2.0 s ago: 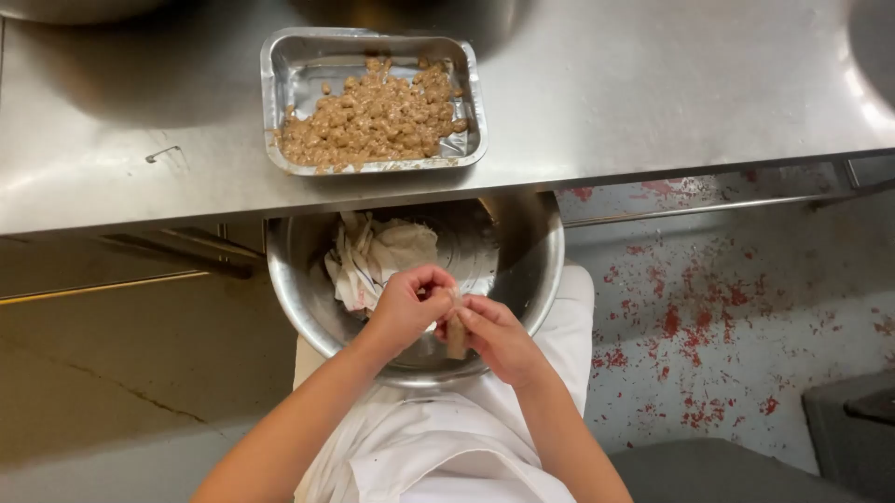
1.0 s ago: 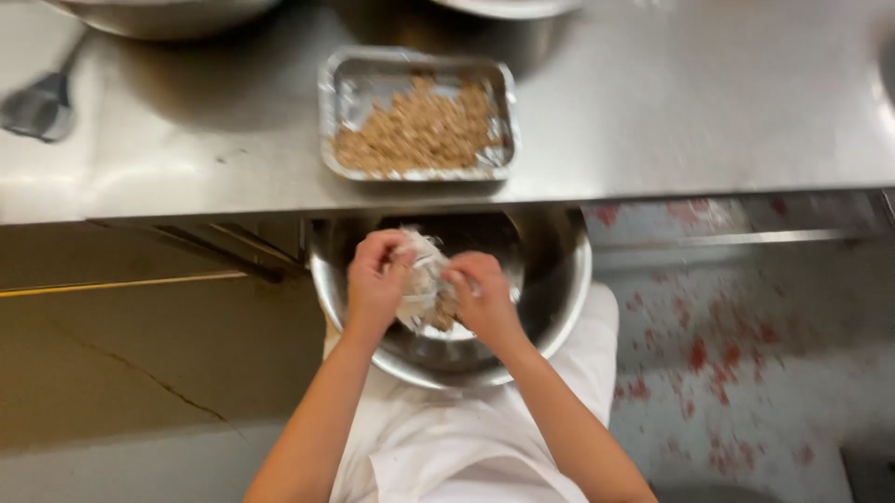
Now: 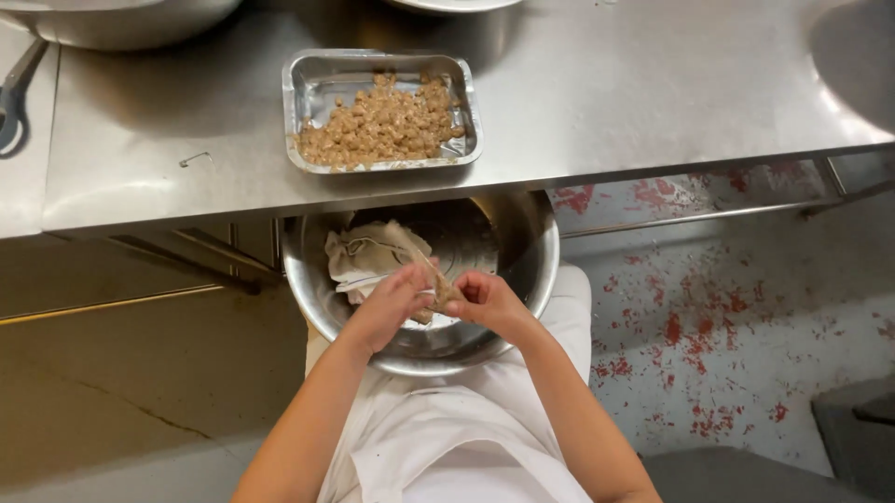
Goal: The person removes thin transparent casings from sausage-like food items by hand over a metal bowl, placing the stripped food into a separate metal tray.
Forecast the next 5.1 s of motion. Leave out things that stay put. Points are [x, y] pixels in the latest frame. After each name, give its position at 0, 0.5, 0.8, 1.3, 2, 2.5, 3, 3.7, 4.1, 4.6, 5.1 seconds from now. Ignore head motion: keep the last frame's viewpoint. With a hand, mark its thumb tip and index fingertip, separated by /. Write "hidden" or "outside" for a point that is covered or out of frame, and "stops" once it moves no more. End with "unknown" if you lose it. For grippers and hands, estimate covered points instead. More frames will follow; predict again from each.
small metal safety pin: [193, 159] [193, 159] [193, 159] [193, 159] [193, 159] [193, 159] [193, 159] [267, 172] [263, 167] [257, 160] [250, 153]
brown sausage in clear casing: [446, 293] [445, 350] [456, 337] hidden hidden [437, 305] [448, 307] [440, 291] [444, 282] [442, 283] [442, 302]
left hand: [428, 270]/[437, 269] [395, 242]/[404, 259] [379, 247]/[380, 225] [464, 306]/[458, 301] [454, 279]/[438, 226] [424, 274]/[431, 292] [240, 195]/[240, 183] [253, 178]/[262, 173] [292, 209]/[284, 211] [438, 276]/[442, 273] [342, 218]/[343, 216]
right hand: [445, 310]/[453, 299] [445, 317]/[436, 328] [449, 313]/[442, 324] [472, 305]/[475, 314] [495, 278]/[490, 288] [446, 281]/[444, 281] [471, 288]/[466, 290] [460, 276]/[457, 277] [466, 266]/[464, 267] [455, 274]/[449, 275] [462, 292]/[457, 292]

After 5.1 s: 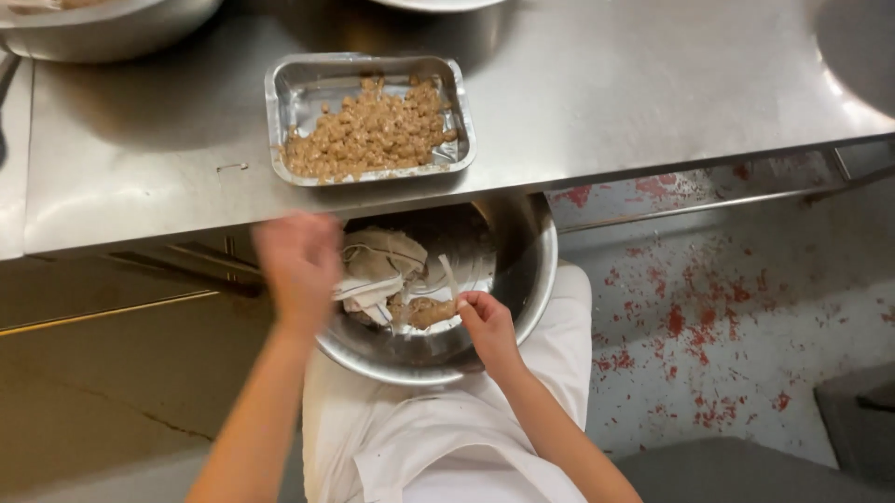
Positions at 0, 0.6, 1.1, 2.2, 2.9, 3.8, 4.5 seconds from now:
crumpled off-white cloth: [378, 270] [378, 270] [378, 270] [405, 284] [488, 254] [481, 259] [481, 259]
brown sausage in clear casing: [438, 313] [434, 337] hidden [518, 266] hidden hidden hidden
left hand: [330, 233]/[331, 231] [427, 331]/[426, 327] [434, 327]/[439, 327] [500, 263]/[481, 215] [363, 270]/[375, 244] [388, 261]/[394, 266] [431, 325]/[429, 320]
right hand: [458, 302]/[453, 302] [435, 327]/[436, 318] [436, 327]/[429, 327] [541, 253]/[528, 242] [536, 257]/[540, 245] [422, 297]/[414, 307] [440, 322]/[441, 333]

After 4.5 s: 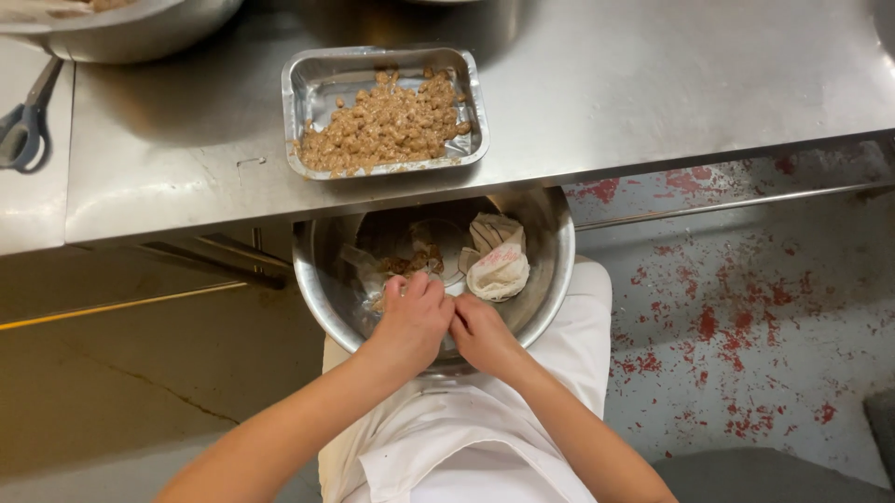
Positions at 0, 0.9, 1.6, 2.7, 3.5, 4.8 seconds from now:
crumpled off-white cloth: [495, 257] [495, 257] [495, 257] [495, 257] [516, 255] [474, 273]
brown sausage in clear casing: hidden hidden [425, 300] [510, 306] hidden hidden
left hand: [442, 318]/[440, 312] [414, 287]/[439, 292] [413, 286]/[417, 275] [513, 265]/[516, 266] [524, 266]/[524, 268] [386, 304]/[384, 299]
right hand: [451, 315]/[453, 326] [423, 281]/[427, 286] [439, 293]/[438, 288] [510, 280]/[501, 283] [527, 278]/[520, 290] [458, 348]/[445, 342]

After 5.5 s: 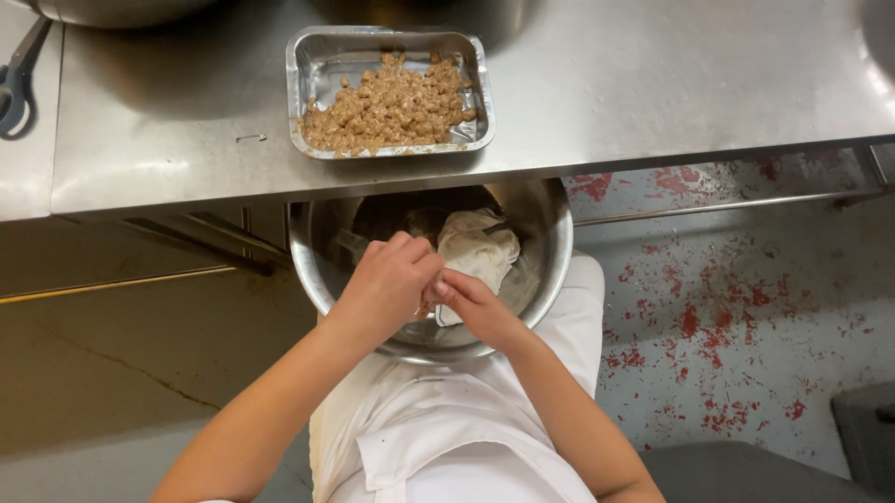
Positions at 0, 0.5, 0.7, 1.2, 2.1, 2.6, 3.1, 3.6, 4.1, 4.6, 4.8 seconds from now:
brown sausage in clear casing: [424, 303] [439, 335] [450, 326] hidden hidden [571, 294] [507, 295] [448, 296] [459, 305] [460, 305] [486, 309]
left hand: [430, 279]/[425, 286] [404, 230]/[414, 242] [369, 228]/[388, 202] [444, 311]/[439, 305] [429, 251]/[431, 255] [418, 184]/[412, 188] [458, 277]/[471, 298] [444, 277]/[452, 290] [449, 309]/[446, 308] [449, 303]/[457, 303] [487, 264]/[487, 264]
right hand: [427, 283]/[415, 298] [451, 303]/[441, 310] [451, 298]/[444, 308] [449, 309]/[449, 321] [460, 253]/[462, 263] [578, 273]/[560, 277] [457, 267]/[452, 268] [442, 294]/[442, 293] [461, 298]/[459, 288] [469, 301]/[459, 291] [490, 289]/[481, 281]

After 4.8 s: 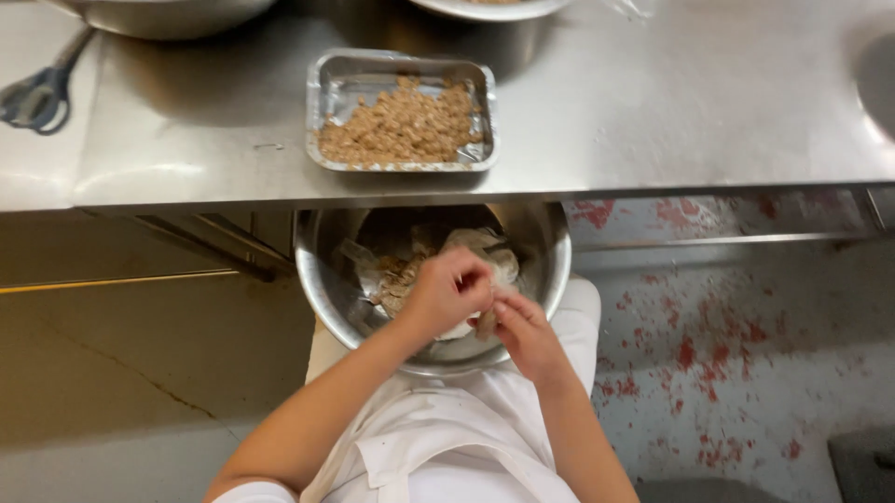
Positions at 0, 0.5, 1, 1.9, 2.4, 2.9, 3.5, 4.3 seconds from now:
crumpled off-white cloth: [482, 261] [519, 283] [526, 272] [485, 253] stops
brown sausage in clear casing: [485, 323] [519, 335] hidden hidden hidden hidden hidden hidden
brown sausage in clear casing: hidden hidden hidden [406, 289] [429, 316] [446, 339] [442, 314] [436, 282]
left hand: [488, 278]/[488, 278] [516, 311]/[515, 272] [518, 274]/[517, 245] [387, 306]/[392, 297] [400, 222]/[422, 249] [341, 261]/[321, 234] [486, 335]/[478, 330] [450, 311]/[460, 333]
right hand: [490, 304]/[482, 295] [527, 308]/[515, 314] [544, 305]/[532, 304] [403, 257]/[405, 264] [427, 288]/[420, 295] [443, 311]/[433, 327] [500, 336]/[513, 357] [471, 279]/[465, 277]

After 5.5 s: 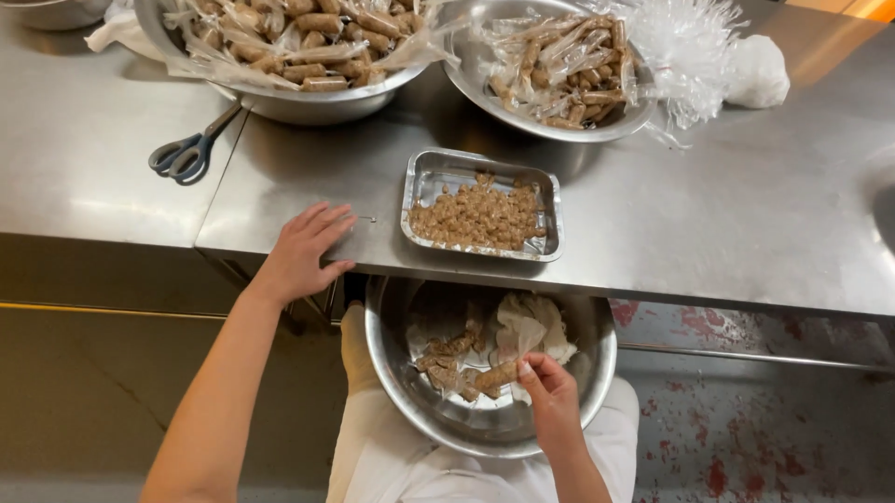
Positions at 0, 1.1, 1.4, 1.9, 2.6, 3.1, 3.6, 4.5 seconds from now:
crumpled off-white cloth: [533, 331] [533, 331] [533, 331] [533, 331] [533, 331] [533, 331] [545, 337] [550, 373]
brown sausage in clear casing: [496, 376] [497, 377] [500, 382] [506, 391] [499, 432] [539, 430] [582, 428] [584, 412]
left hand: [351, 264]/[355, 219] [493, 368]/[487, 379] [366, 208]/[372, 209] [510, 386]/[513, 379] [498, 414]/[500, 407] [538, 401]/[542, 408] [577, 354]/[580, 351] [551, 344]/[564, 334]
right hand: [521, 365]/[517, 366] [507, 361]/[502, 361] [520, 371]/[515, 379] [515, 380]/[512, 380] [503, 414]/[507, 411] [550, 411]/[549, 411] [592, 404]/[581, 406] [591, 398]/[576, 397]

